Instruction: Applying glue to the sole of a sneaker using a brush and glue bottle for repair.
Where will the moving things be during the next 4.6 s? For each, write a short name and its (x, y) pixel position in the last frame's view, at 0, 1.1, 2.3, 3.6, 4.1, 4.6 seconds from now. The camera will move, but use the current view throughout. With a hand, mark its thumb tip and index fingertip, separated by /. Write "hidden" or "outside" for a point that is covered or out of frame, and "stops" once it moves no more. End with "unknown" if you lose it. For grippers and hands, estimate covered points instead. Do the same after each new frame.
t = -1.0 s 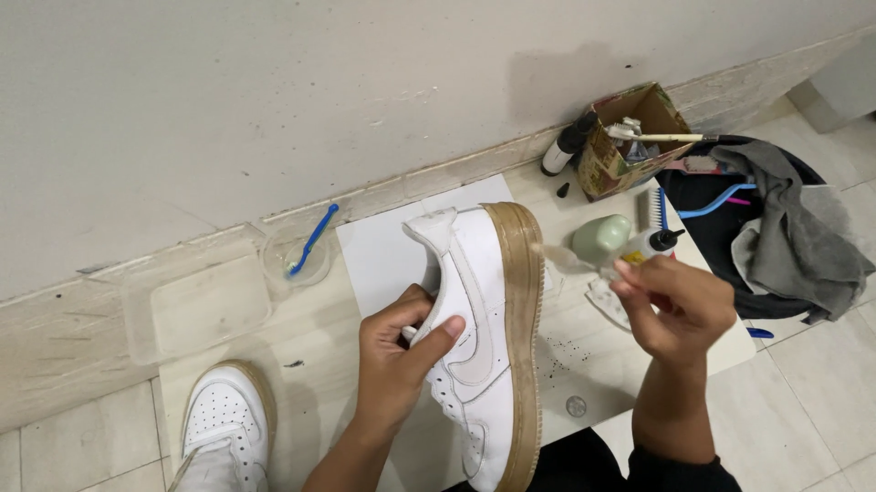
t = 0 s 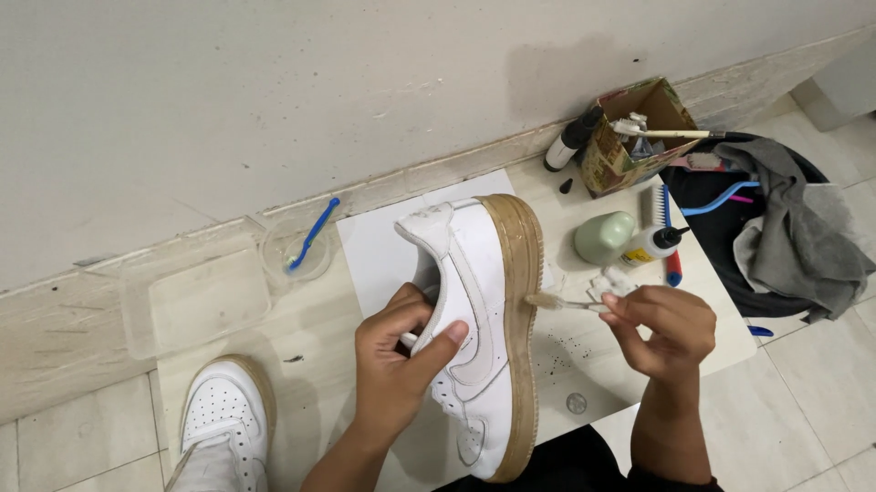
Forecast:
small glue brush: (572, 305) (584, 259) (551, 286) (552, 330) (543, 333) (564, 295)
left hand: (462, 323)/(421, 356) (481, 334)/(445, 368) (479, 340)/(449, 372) (466, 335)/(431, 371) (456, 328)/(428, 363) (457, 329)/(423, 360)
right hand: (602, 307)/(613, 301) (610, 293)/(614, 280) (578, 312)/(587, 302) (580, 340)/(588, 342) (574, 342)/(583, 338) (600, 310)/(609, 306)

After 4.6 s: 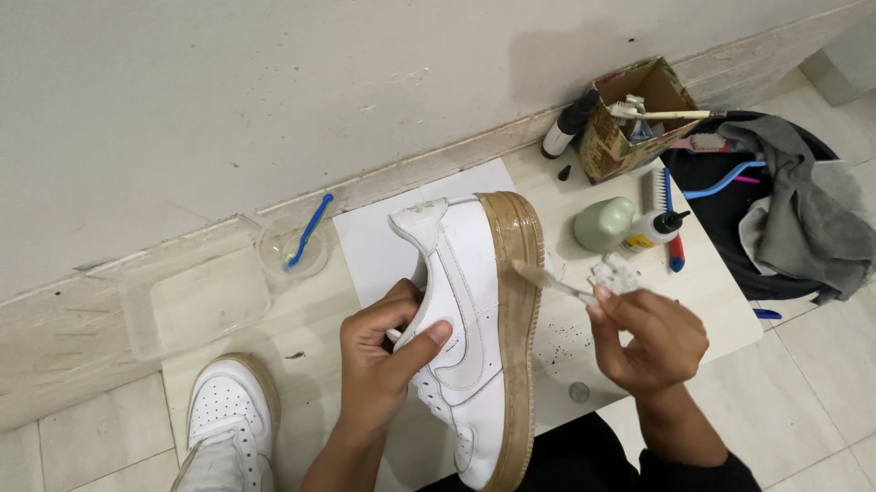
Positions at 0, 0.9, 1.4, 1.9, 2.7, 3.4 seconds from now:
white sneaker with tan sole: (478, 329) (473, 326) (493, 283) (502, 302) (474, 304) (490, 284)
small glue brush: (557, 284) (559, 307) (638, 258) (631, 282) (614, 315) (585, 302)
left hand: (447, 322)/(413, 354) (437, 319)/(410, 348) (484, 359)/(448, 371) (510, 374)/(470, 387) (469, 397)/(444, 403) (509, 343)/(464, 360)
right hand: (594, 299)/(603, 294) (597, 300)/(619, 312) (662, 292)/(668, 282) (666, 316)/(678, 305) (647, 336)/(658, 331) (617, 326)/(629, 326)

